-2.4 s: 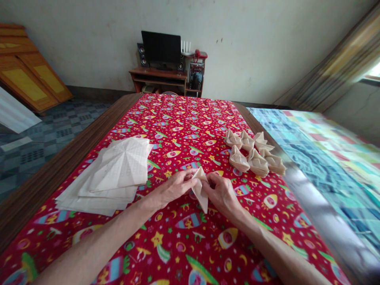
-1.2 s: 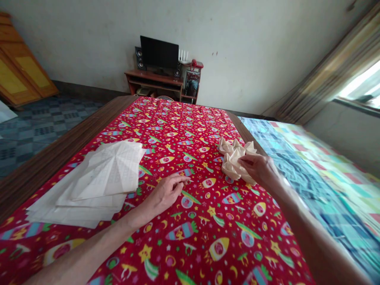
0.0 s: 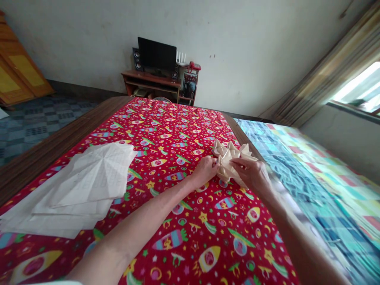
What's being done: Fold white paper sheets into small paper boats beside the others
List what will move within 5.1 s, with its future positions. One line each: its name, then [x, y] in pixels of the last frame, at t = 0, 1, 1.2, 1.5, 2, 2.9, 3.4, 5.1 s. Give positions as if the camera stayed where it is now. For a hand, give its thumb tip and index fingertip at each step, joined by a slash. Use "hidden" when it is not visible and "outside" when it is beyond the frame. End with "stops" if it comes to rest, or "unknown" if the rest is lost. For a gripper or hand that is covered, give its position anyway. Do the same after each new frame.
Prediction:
left hand: [218, 165]/[218, 169] [215, 166]/[218, 172] [214, 166]/[218, 173] [213, 166]/[217, 173] [204, 164]/[210, 160] [118, 193]/[123, 179] [114, 192]/[119, 177] unknown
right hand: [232, 164]/[229, 164] [229, 167]/[226, 175] [226, 167]/[228, 175] [226, 169]/[228, 176] [204, 194]/[206, 205] [178, 219]/[183, 225] stops

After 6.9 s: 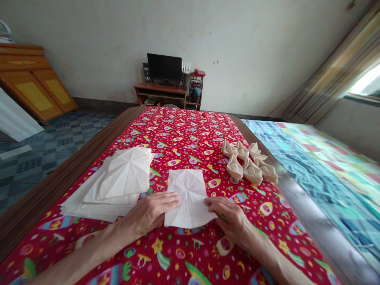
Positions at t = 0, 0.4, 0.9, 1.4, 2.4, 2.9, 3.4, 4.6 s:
creased white paper sheet: [188, 197] [187, 192] [188, 184] [187, 185] [188, 183] [188, 183] [188, 180] [195, 185]
left hand: [169, 209]/[183, 204] [167, 206]/[180, 205] [172, 188]/[164, 198] [171, 185]/[172, 170] [189, 203]/[197, 189] [191, 207]/[200, 194] [190, 208]/[198, 194] [189, 191]/[192, 176]
right hand: [216, 213]/[207, 212] [207, 205]/[199, 204] [205, 192]/[206, 200] [205, 191]/[207, 200] [205, 190]/[208, 198] [205, 191]/[208, 199] [195, 210]/[190, 192] [202, 191]/[199, 178]

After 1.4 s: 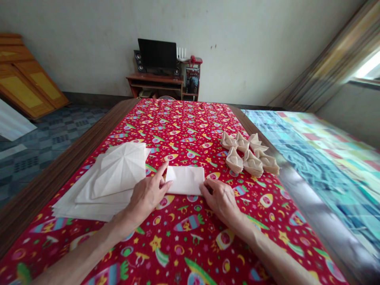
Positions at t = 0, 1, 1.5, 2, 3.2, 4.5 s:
creased white paper sheet: [185, 180] [186, 178] [186, 178] [186, 176] [193, 180] [185, 176]
left hand: [168, 181]/[168, 165] [187, 199]/[195, 184] [189, 202]/[199, 189] [188, 203]/[197, 189] [187, 186]/[190, 171] [171, 187]/[179, 168]
right hand: [204, 186]/[206, 194] [203, 184]/[206, 193] [203, 185]/[207, 194] [193, 205]/[188, 187] [201, 185]/[197, 172] [189, 190]/[185, 189]

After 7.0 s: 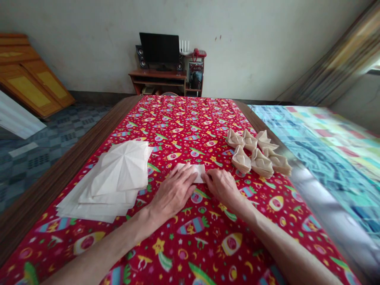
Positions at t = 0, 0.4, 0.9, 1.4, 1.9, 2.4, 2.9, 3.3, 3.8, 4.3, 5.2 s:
creased white paper sheet: [194, 173] [192, 171] [192, 172] [191, 173] [191, 174] [191, 174] [192, 174] [191, 174] [192, 174] [205, 158] [190, 178]
left hand: [194, 185]/[198, 174] [197, 195]/[202, 178] [197, 195]/[202, 180] [192, 197]/[198, 180] [188, 198]/[191, 181] [186, 186]/[189, 171] [187, 197]/[192, 182] [178, 188]/[184, 180] [176, 188]/[184, 183] [173, 187]/[184, 171] [184, 197]/[184, 201]
right hand: [205, 175]/[209, 180] [204, 174]/[209, 182] [205, 174]/[208, 179] [203, 201]/[197, 183] [201, 192]/[195, 181] [199, 186]/[197, 170] [204, 200]/[199, 182] [208, 179]/[210, 170] [203, 181]/[209, 182] [217, 174]/[219, 178] [203, 196]/[200, 195]

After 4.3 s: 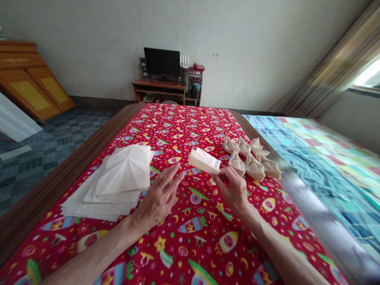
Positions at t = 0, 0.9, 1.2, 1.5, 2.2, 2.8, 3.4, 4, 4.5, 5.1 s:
creased white paper sheet: [204, 162] [189, 180] stops
left hand: [174, 188]/[185, 173] [184, 198]/[184, 202] [183, 192]/[180, 198] stops
right hand: [214, 176]/[217, 180] [202, 196]/[199, 196] [204, 205]/[195, 198] [205, 204]/[196, 195] [204, 204]/[195, 194] [205, 204]/[196, 193] [205, 204]/[196, 193] [204, 203]/[197, 194] [199, 190]/[200, 194] [207, 194]/[202, 193]

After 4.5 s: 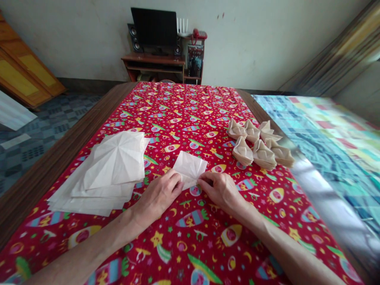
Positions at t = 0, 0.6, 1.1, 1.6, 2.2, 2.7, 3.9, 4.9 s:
creased white paper sheet: [189, 169] [189, 169] [189, 169] [189, 169] [191, 169] [188, 169] [185, 172] [199, 176]
left hand: [181, 182]/[179, 188] [181, 181]/[179, 187] [180, 181]/[178, 187] [180, 182]/[178, 188] [181, 182]/[191, 169] [186, 197]/[197, 185] [163, 204]/[178, 193] [179, 187]/[194, 180]
right hand: [200, 180]/[200, 184] [208, 186]/[203, 184] [205, 197]/[197, 186] [206, 196]/[198, 185] [204, 196]/[197, 185] [203, 193]/[199, 188] [211, 168]/[200, 162] [194, 203]/[196, 206]

